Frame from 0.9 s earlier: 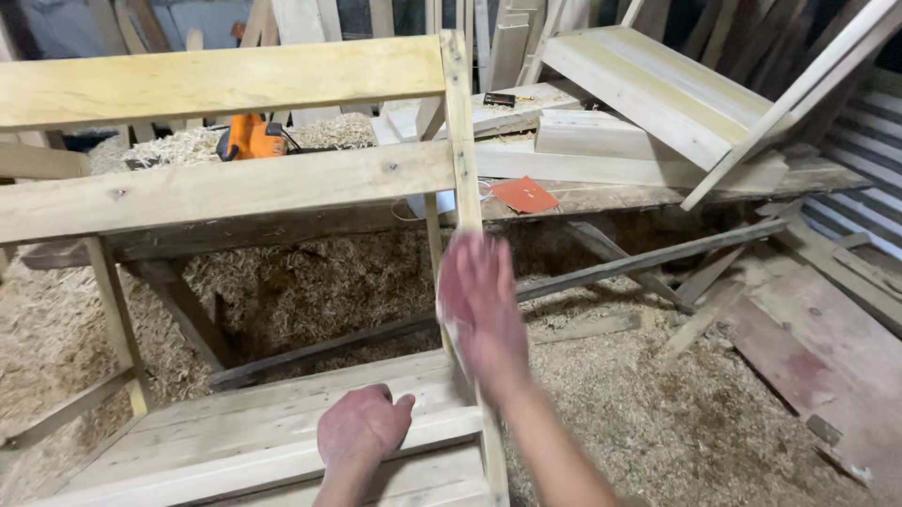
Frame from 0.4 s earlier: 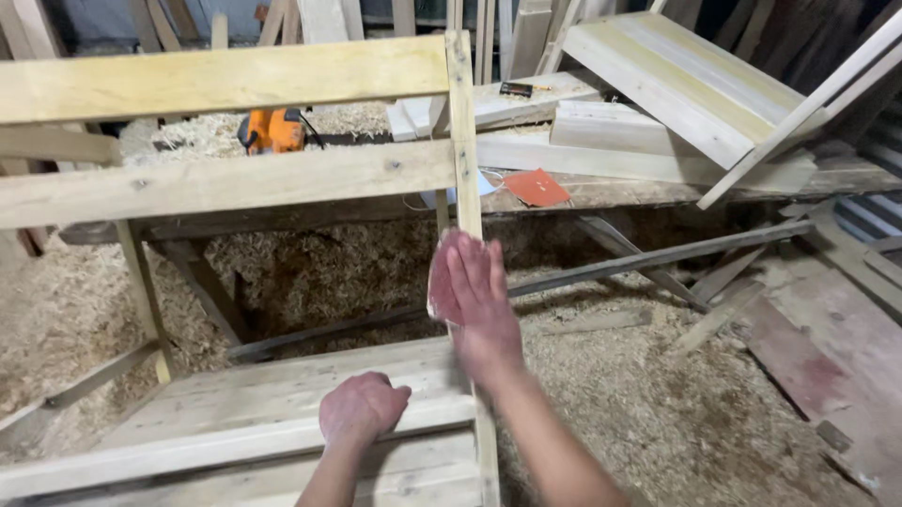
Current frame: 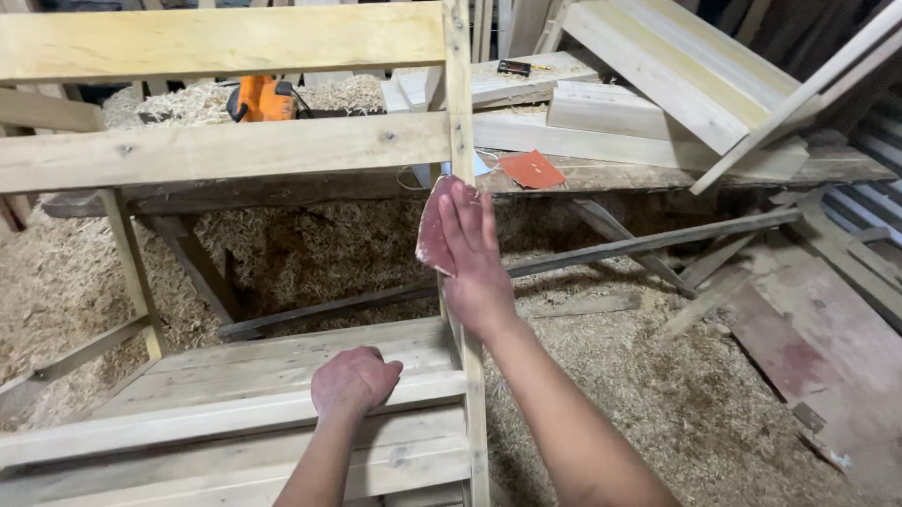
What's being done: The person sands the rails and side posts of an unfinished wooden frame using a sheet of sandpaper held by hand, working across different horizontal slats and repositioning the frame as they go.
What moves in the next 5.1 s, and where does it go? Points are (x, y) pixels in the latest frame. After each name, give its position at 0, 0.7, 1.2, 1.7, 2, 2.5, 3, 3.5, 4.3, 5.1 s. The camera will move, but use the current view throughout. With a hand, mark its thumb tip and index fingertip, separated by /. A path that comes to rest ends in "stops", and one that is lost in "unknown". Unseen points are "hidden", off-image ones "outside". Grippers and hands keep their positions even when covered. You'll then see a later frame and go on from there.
reddish sandpaper sheet: (445, 225) (460, 332) (458, 236) (468, 284) (456, 317) (465, 322) (462, 327) (475, 326) (473, 215) (474, 378)
left hand: (395, 368)/(382, 372) (394, 366)/(384, 369) (338, 331)/(313, 334) (335, 345)/(312, 349) (331, 359)/(317, 365) (333, 359)/(315, 374) (335, 360)/(316, 369) (334, 363)/(321, 372) (333, 364)/(318, 368) (332, 359)/(316, 365)
right hand: (450, 264)/(443, 201) (441, 356)/(450, 291) (479, 284)/(459, 212) (463, 296)/(451, 241) (468, 327)/(434, 288) (459, 337)/(442, 282) (430, 354)/(438, 288) (479, 334)/(475, 280) (490, 263)/(474, 190) (468, 389)/(468, 332)

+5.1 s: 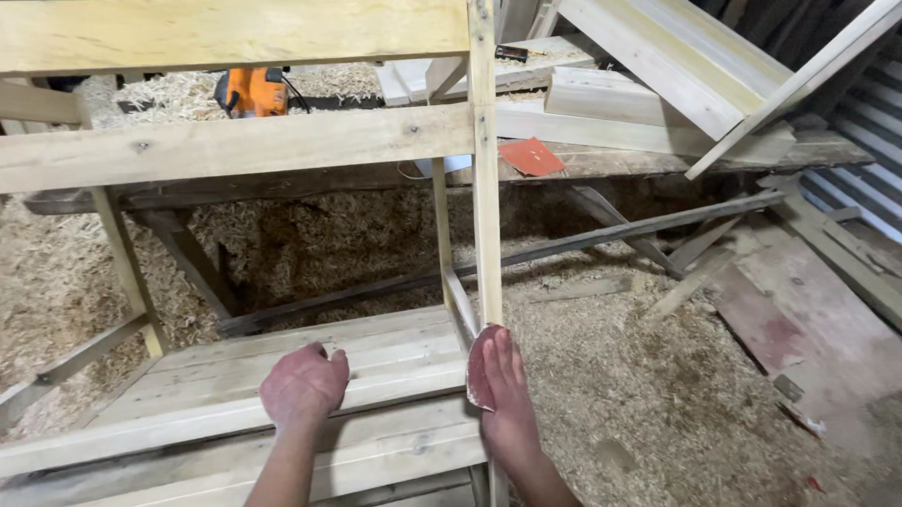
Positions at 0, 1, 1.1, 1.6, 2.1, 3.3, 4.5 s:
reddish sandpaper sheet: (485, 366) (480, 321) (490, 356) (224, 419) (144, 416) (320, 397) (439, 379)
left hand: (340, 352)/(322, 359) (345, 346)/(330, 353) (356, 344)/(342, 355) (208, 447)/(169, 411) (117, 438)/(136, 399) (325, 408)/(339, 383) (459, 380)/(467, 364)
right hand: (477, 376)/(478, 322) (477, 349)/(458, 306) (469, 371)/(465, 342) (191, 449)/(198, 450) (395, 387)/(431, 335) (461, 390)/(495, 359) (497, 354)/(502, 341)

